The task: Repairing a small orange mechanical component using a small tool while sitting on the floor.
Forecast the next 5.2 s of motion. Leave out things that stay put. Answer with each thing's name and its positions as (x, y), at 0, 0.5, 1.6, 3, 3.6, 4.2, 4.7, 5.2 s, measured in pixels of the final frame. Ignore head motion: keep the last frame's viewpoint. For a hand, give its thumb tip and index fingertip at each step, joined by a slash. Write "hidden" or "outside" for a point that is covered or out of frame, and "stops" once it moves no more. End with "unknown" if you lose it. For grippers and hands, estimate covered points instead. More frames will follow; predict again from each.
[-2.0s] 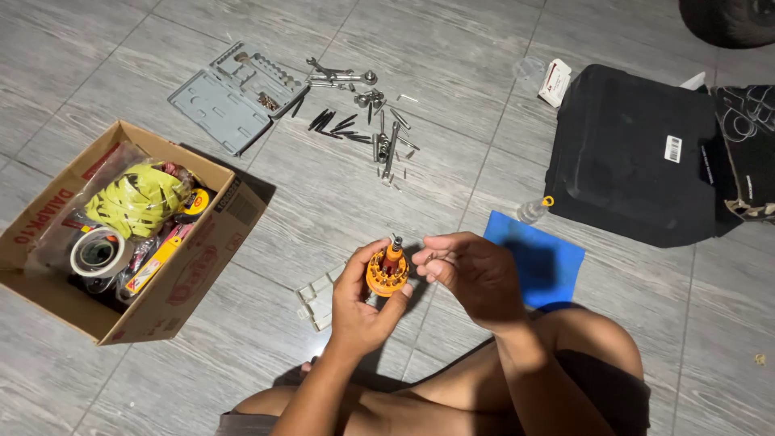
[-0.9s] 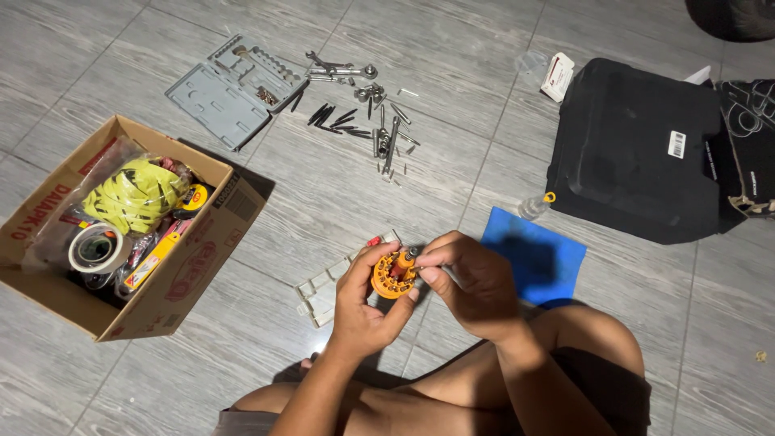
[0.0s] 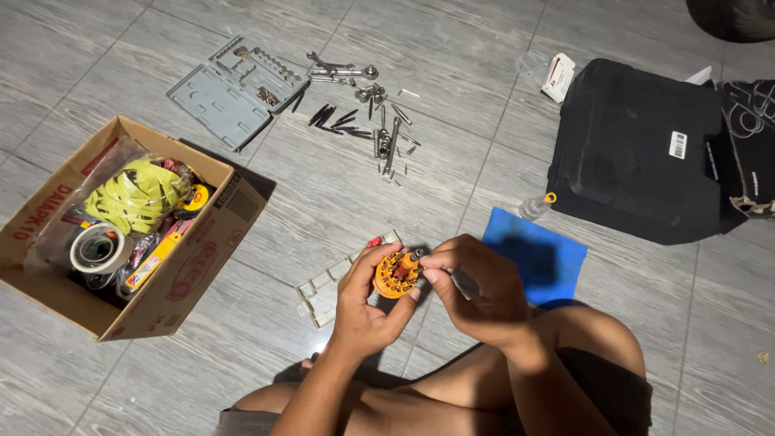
orange screwdriver bit holder: (397, 274) (391, 269) (383, 283) (319, 246) (351, 254) (370, 287) stops
small silver screwdriver bit: (404, 168) (404, 168) (404, 168) (401, 167) (425, 217) (426, 243) (428, 287) (431, 293)
left hand: (415, 288)/(397, 245) (409, 283)/(390, 239) (419, 295)/(395, 243) (347, 243)/(315, 227) (379, 260)/(351, 237) (402, 291)/(374, 264) stops
right hand: (430, 266)/(426, 276) (431, 261)/(408, 254) (382, 312)/(388, 260) (402, 174)/(406, 168) (431, 228)/(429, 217) (439, 281)/(425, 276) (431, 292)/(420, 275) (430, 302)/(437, 283)

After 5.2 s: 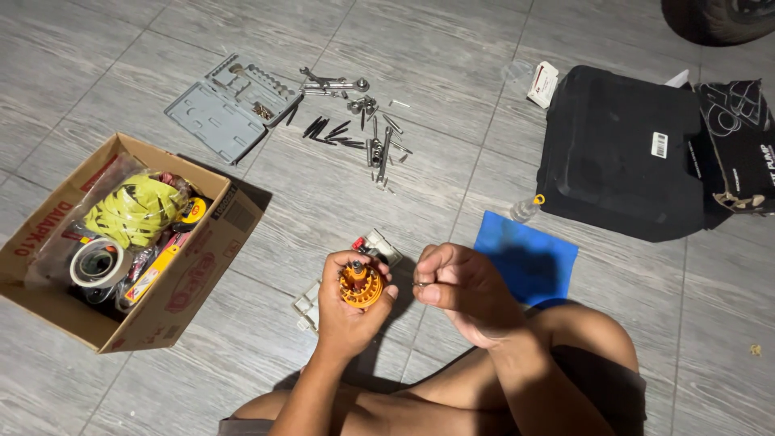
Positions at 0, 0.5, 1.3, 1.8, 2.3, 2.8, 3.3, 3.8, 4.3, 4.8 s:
orange screwdriver bit holder: (360, 285) (361, 284) (362, 286) (371, 290) (373, 290) (374, 289) (373, 288) (372, 295) (375, 303) (370, 285)
small silver screwdriver bit: (419, 285) (422, 278) (415, 274) (395, 288) (392, 287) (391, 286) hidden hidden hidden hidden
left hand: (392, 288)/(368, 262) (393, 288)/(369, 262) (398, 289)/(368, 261) (403, 291)/(374, 267) (400, 292)/(376, 268) (400, 291)/(377, 268) (397, 292)/(376, 269) (402, 296)/(365, 275) (411, 319)/(355, 275) (398, 291)/(363, 263)
right hand: (421, 297)/(426, 278) (428, 279)/(415, 278) (421, 275)/(420, 272) (402, 289)/(406, 277) (400, 290)/(405, 283) (398, 290)/(400, 284) (390, 289)/(388, 279) (373, 324)/(372, 269) (374, 335)/(373, 276) (376, 318)/(383, 253)

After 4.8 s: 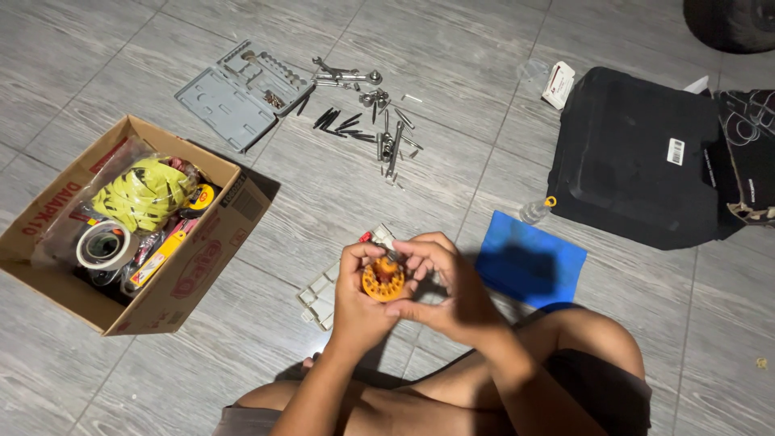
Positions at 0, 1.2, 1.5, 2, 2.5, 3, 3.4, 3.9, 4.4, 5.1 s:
orange screwdriver bit holder: (383, 279) (325, 257) (317, 249) (319, 241) (337, 245) (357, 258) (366, 263) (374, 267) stops
small silver screwdriver bit: (414, 154) (414, 154) (414, 154) (409, 150) (419, 191) (431, 238) (437, 246) (465, 257) (453, 269) (448, 280)
left hand: (409, 286)/(375, 256) (361, 247)/(326, 224) (346, 238)/(318, 223) (348, 234)/(322, 222) (372, 244)/(343, 221) (387, 264)/(359, 238) (402, 268)/(375, 241) (407, 269)/(378, 246) (408, 271)/(378, 248) (411, 272)/(385, 249)
right hand: (388, 312)/(398, 247) (426, 238)/(430, 224) (419, 204)/(420, 186) (408, 168)/(404, 149) (427, 226)/(424, 227) (432, 243)/(433, 237) (444, 251)/(443, 241) (451, 262)/(468, 240) (437, 272)/(457, 259) (430, 280)/(457, 273)

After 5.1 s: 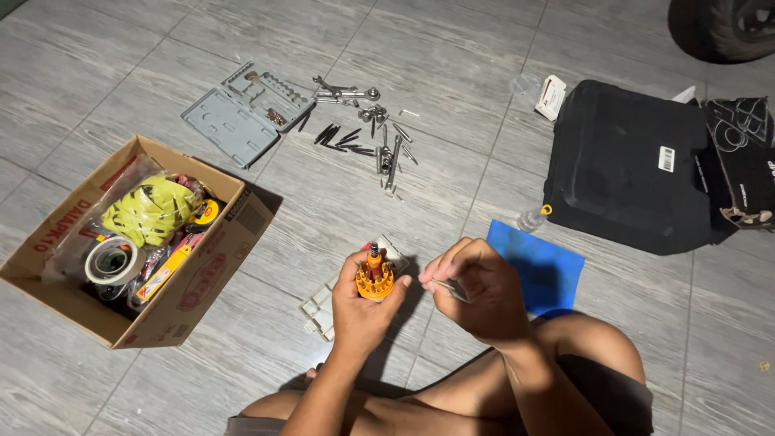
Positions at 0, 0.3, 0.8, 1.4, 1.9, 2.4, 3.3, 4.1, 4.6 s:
orange screwdriver bit holder: (374, 277) (375, 278) (374, 279) (376, 282) (379, 283) (381, 285) (351, 273) (368, 272) (376, 277)
small silver screwdriver bit: (443, 285) (439, 283) (426, 282) (414, 286) (394, 295) (395, 294) (443, 270) (430, 278) (411, 289)
left hand: (409, 280)/(383, 257) (408, 281)/(383, 258) (409, 281)/(384, 259) (409, 282)/(386, 260) (410, 286)/(382, 258) (409, 284)/(385, 259) (383, 271)/(336, 258) (397, 278)/(367, 242) (404, 282)/(373, 245)
right hand: (426, 285)/(451, 277) (426, 286)/(448, 278) (419, 289)/(441, 278) (408, 288)/(410, 280) (397, 296)/(399, 295) (395, 297)/(400, 287) (452, 249)/(448, 251) (424, 249)/(417, 233) (411, 297)/(409, 257)

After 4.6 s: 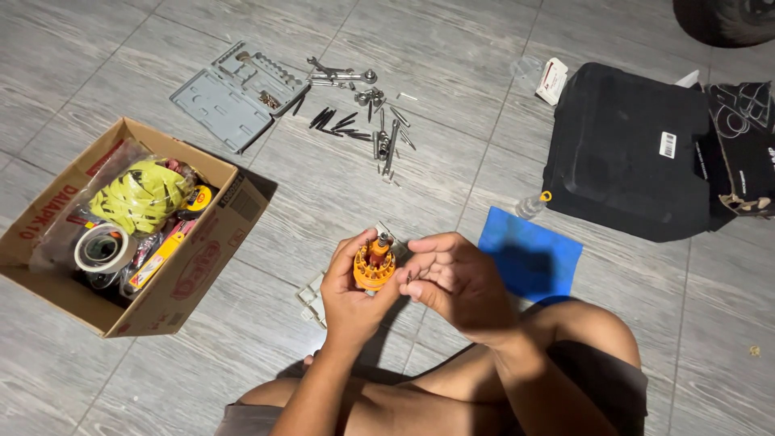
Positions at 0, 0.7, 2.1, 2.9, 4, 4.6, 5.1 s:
orange screwdriver bit holder: (374, 265) (375, 266) (383, 268) (374, 271) (363, 263) (317, 241) (327, 240)
small silver screwdriver bit: (412, 279) (397, 271) hidden hidden hidden hidden hidden
small silver screwdriver bit: (396, 184) (396, 184) (396, 184) (396, 184) (396, 184) (396, 184) (412, 207)
left hand: (403, 271)/(371, 233) (403, 270)/(372, 233) (409, 287)/(370, 229) (411, 275)/(383, 238) (395, 261)/(371, 237) (355, 235)/(327, 217) (364, 237)/(335, 215)
right hand: (410, 286)/(409, 245) (401, 275)/(404, 267) (409, 292)/(414, 252) (380, 281)/(389, 252) (370, 287)/(380, 243) (400, 192)/(404, 184) (428, 228)/(428, 225)

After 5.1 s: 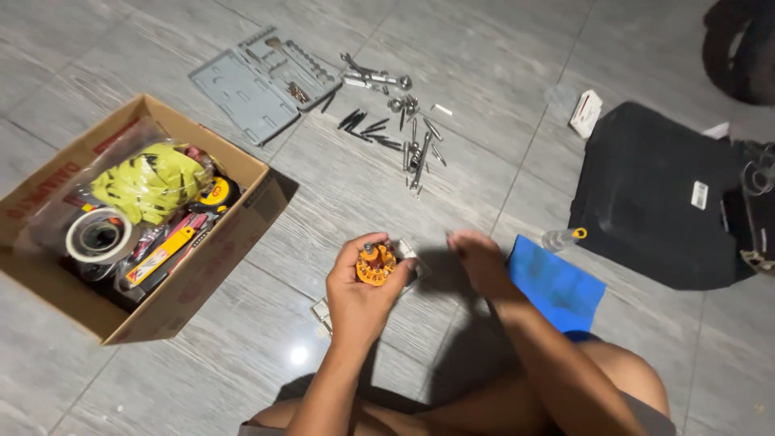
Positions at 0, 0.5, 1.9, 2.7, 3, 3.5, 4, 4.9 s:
orange screwdriver bit holder: (375, 264) (435, 319) (434, 306) (441, 309) (444, 310) (438, 307) (439, 311) (408, 275)
small silver screwdriver bit: (454, 231) (497, 282) (504, 336) (504, 342) (503, 341) hidden hidden hidden
small silver screwdriver bit: hidden (439, 200) (439, 200) (439, 200) (439, 200) (439, 200) (439, 200) (419, 191)
left hand: (417, 265)/(387, 237) (475, 321)/(453, 288) (464, 320)/(444, 285) (471, 323)/(453, 286) (474, 325)/(454, 286) (470, 325)/(452, 288) (477, 320)/(458, 285) (438, 277)/(418, 246)
right hand: (453, 249)/(453, 245) (499, 275)/(495, 268) (488, 329)/(499, 323) (483, 332)/(494, 331) (482, 331)/(493, 330) (480, 334)/(482, 328) (479, 278)/(479, 267) (418, 202)/(417, 195)

